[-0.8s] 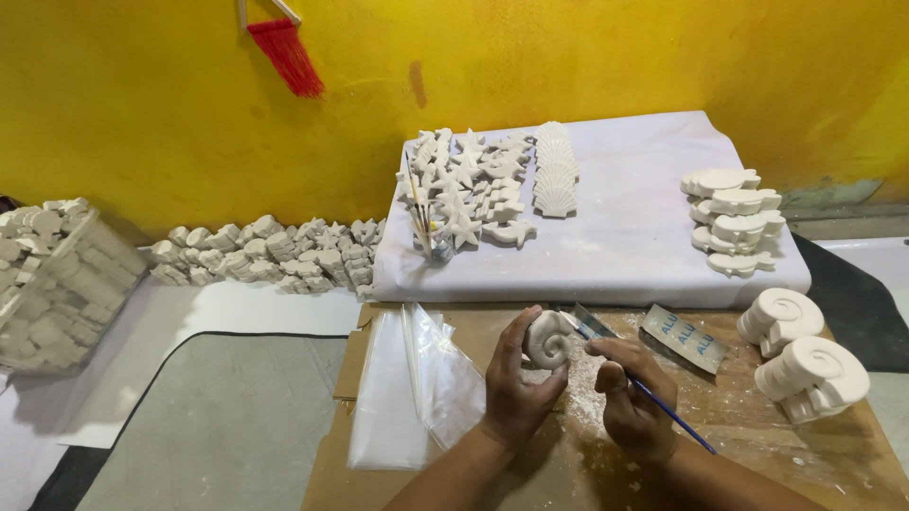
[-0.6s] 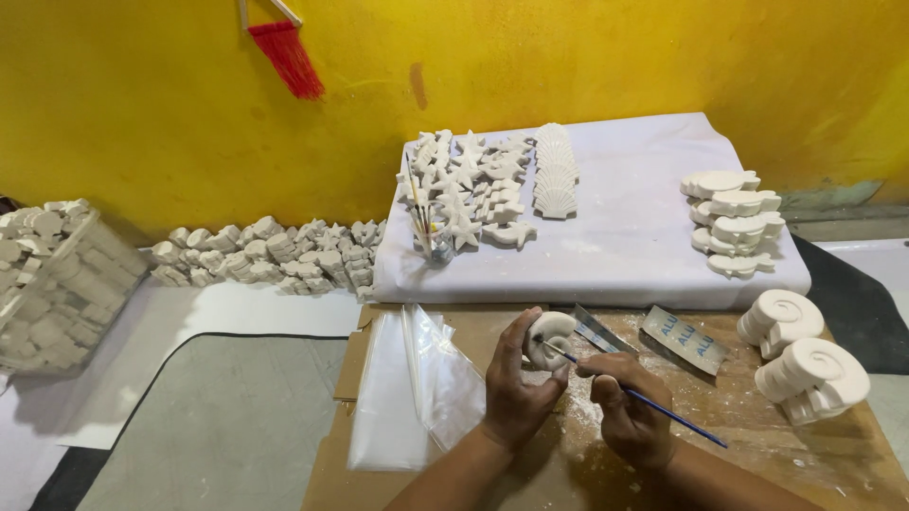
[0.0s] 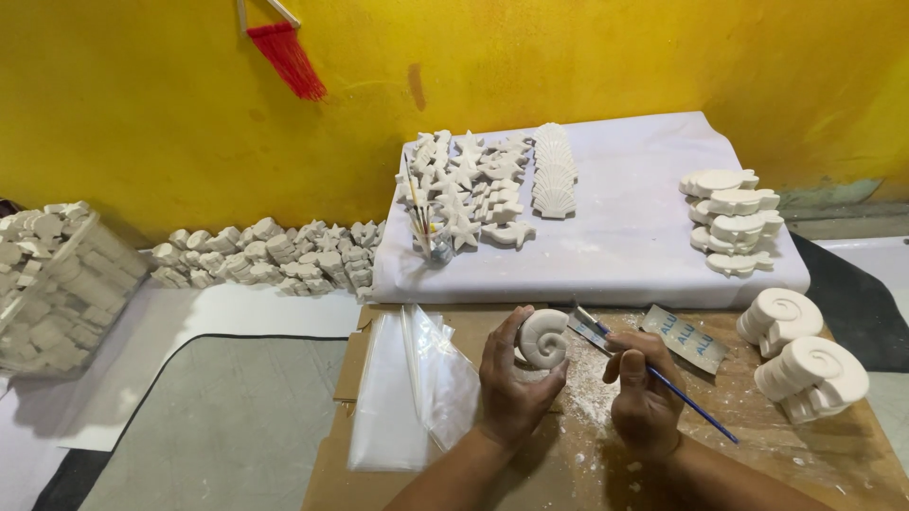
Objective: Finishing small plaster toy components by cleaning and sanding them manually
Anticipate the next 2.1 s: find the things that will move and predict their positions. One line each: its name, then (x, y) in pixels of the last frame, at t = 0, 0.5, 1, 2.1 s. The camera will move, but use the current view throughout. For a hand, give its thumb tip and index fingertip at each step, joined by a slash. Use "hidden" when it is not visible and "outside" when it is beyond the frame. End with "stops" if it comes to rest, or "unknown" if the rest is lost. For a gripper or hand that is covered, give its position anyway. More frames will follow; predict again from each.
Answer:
blue-handled paintbrush: (656, 375) (654, 402) (640, 393) (650, 386)
right hand: (634, 356)/(611, 344) (630, 383)/(605, 376) (608, 379)/(586, 381) (623, 372)/(597, 368)

